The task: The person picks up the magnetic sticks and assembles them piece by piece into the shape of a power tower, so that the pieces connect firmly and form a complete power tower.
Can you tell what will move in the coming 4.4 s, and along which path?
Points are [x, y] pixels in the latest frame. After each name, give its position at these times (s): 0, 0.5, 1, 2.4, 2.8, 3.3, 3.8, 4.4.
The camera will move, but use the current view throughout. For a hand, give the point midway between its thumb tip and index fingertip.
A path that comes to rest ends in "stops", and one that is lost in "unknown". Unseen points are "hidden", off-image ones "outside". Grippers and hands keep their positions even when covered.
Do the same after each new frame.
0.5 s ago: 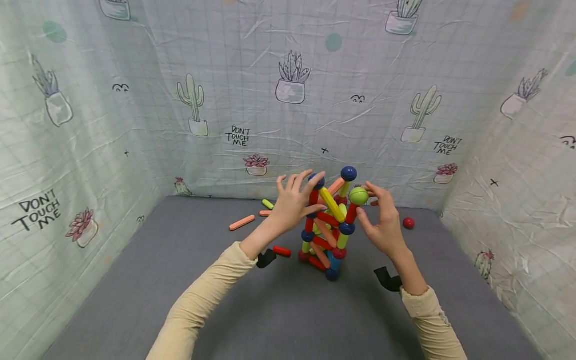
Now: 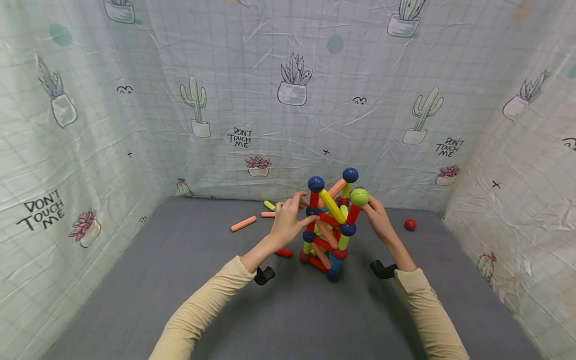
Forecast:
long yellow magnetic stick: [332, 206] [325, 194] [326, 179] [326, 179] [326, 179] hidden hidden [326, 177]
long lime green magnetic stick: hidden [281, 227] [278, 229] [287, 196] [322, 162] [342, 193] [343, 204] [339, 202]
left hand: [312, 205] [317, 195] [294, 210] [285, 199] [323, 169] [342, 190] [342, 196] [321, 194]
right hand: [354, 196] [359, 206] [368, 195] [364, 191] [363, 190] [362, 187] [359, 187] [361, 195]

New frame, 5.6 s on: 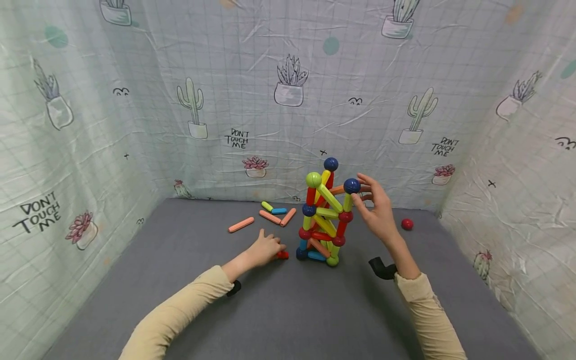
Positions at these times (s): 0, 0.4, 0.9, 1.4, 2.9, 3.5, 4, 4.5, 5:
long yellow magnetic stick: [324, 180] [324, 180] hidden hidden [338, 184] stops
short red magnetic stick: [282, 255] [285, 217] [333, 179] [337, 180] [324, 175] stops
short blue magnetic stick: [279, 211] [279, 211] [279, 211] [279, 211] [279, 211] [279, 211] [283, 214] [276, 223] [276, 229]
long salmon magnetic stick: [270, 217] [270, 217] [270, 217] [270, 217] [270, 217] hidden hidden [270, 227] [268, 236]
left hand: [280, 255] [284, 220] [332, 180] [331, 180] [310, 192] [284, 204] [282, 214] [271, 221] [269, 232]
right hand: [354, 186] [351, 186] [351, 187] [353, 186] [329, 216] [359, 196] [366, 186] stops

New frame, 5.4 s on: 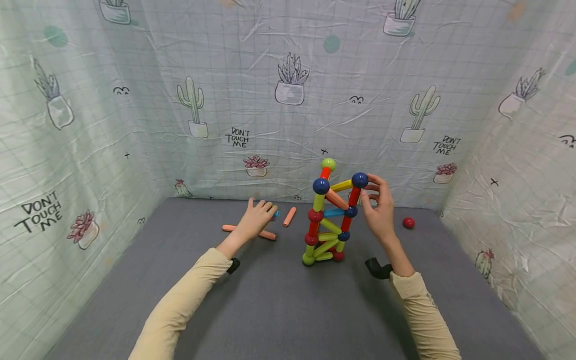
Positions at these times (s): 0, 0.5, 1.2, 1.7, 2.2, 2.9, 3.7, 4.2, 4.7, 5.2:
magnetic stick tower: [330, 219] [330, 219] [333, 219] [331, 220] [323, 222] [321, 221] stops
long yellow magnetic stick: [339, 187] [339, 187] [339, 189] [339, 190] [336, 198] [325, 203] stops
long lime green magnetic stick: hidden hidden hidden hidden [313, 187] [328, 190] stops
short blue magnetic stick: [275, 214] [334, 178] [346, 183] [341, 184] [319, 179] [314, 175] stops
short lime green magnetic stick: [269, 213] [269, 213] [269, 213] [269, 213] [269, 212] [270, 211] [307, 168] [331, 186] stops
left hand: [274, 214] [336, 179] [345, 186] [316, 210] [304, 196] [273, 217] [306, 172] [329, 187] [325, 183] [260, 224]
right hand: [364, 184] [364, 183] [361, 183] [354, 199] [328, 222] [358, 195] [350, 186] [349, 187] [349, 189] [339, 205]

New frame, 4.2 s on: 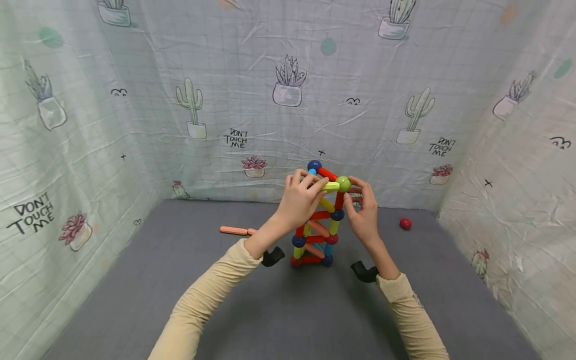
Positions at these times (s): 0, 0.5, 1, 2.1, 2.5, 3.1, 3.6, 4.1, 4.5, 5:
long salmon magnetic stick: [233, 230] [233, 230] [230, 230] [313, 136] [319, 143] stops
long salmon magnetic stick: [254, 232] [254, 232] [254, 232] [254, 232] [254, 232] [254, 232] [246, 215] [300, 158] [306, 158] [306, 158]
left hand: [326, 187] [322, 183] [257, 225] [312, 143] [315, 148] [248, 212] [249, 215] [299, 159] [293, 159] [285, 221]
right hand: [346, 187] [346, 189] [336, 205] [335, 208] [335, 208] [337, 211] stops

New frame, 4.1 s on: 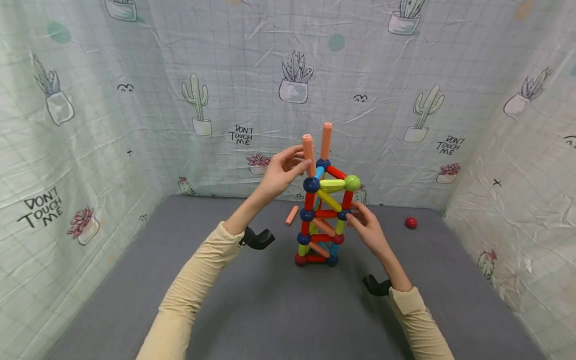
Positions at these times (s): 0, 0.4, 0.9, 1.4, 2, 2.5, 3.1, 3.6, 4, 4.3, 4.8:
long salmon magnetic stick: [292, 215] [292, 215] [292, 214] [287, 220] [270, 178] [303, 123] [357, 156] stops
left hand: [306, 157] [300, 157] [290, 218] [285, 227] [267, 186] [306, 136] [356, 164] [352, 132] [313, 131] [306, 152] [311, 161]
right hand: [346, 208] [345, 208] [345, 208] [344, 209] [345, 208] [345, 208] [346, 208] [356, 205] [391, 211] [411, 219] [410, 225]

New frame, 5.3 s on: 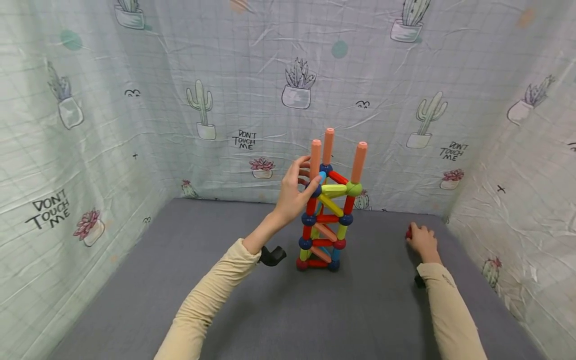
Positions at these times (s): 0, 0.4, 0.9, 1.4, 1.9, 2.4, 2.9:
long salmon magnetic stick: [315, 161] [315, 161] [321, 161] [322, 161] stops
red magnetic ball: [410, 233] [394, 188] [345, 125] [331, 133] [343, 137] stops
left hand: [315, 168] [315, 166] [320, 165] [320, 164] [325, 164] [322, 157] unknown
right hand: [409, 233] [393, 185] [347, 124] [346, 132] [350, 154] [344, 155] unknown

